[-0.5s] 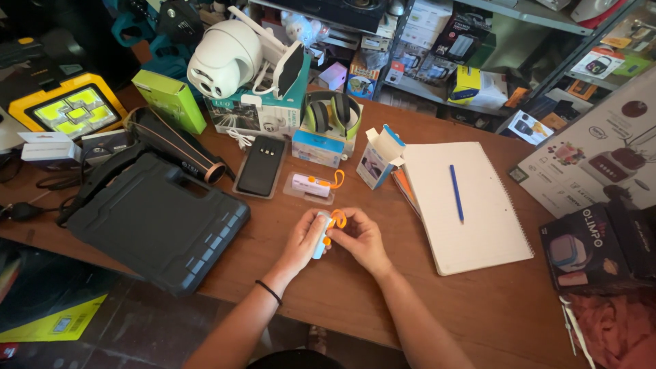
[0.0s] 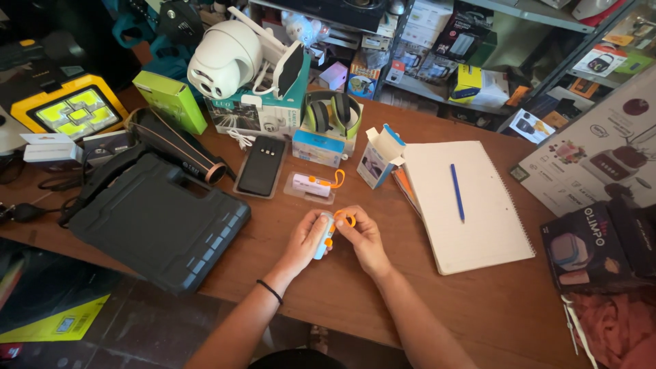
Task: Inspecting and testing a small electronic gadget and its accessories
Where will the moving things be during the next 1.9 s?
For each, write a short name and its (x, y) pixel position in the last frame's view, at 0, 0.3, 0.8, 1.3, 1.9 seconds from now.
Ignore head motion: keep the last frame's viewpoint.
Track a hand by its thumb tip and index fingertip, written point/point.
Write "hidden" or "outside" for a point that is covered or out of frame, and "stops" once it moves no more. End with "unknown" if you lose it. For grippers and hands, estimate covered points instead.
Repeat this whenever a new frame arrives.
light blue mini power bank with orange strap: (324, 237) (324, 238) (325, 237) (327, 237) (321, 222)
left hand: (324, 217)/(333, 216) (323, 218)/(334, 217) (322, 217)/(332, 215) (326, 216)/(334, 215) (307, 204)/(317, 205)
right hand: (337, 221)/(336, 222) (338, 223)/(337, 224) (337, 229)/(337, 221) (341, 220)/(337, 219) (320, 236)/(318, 241)

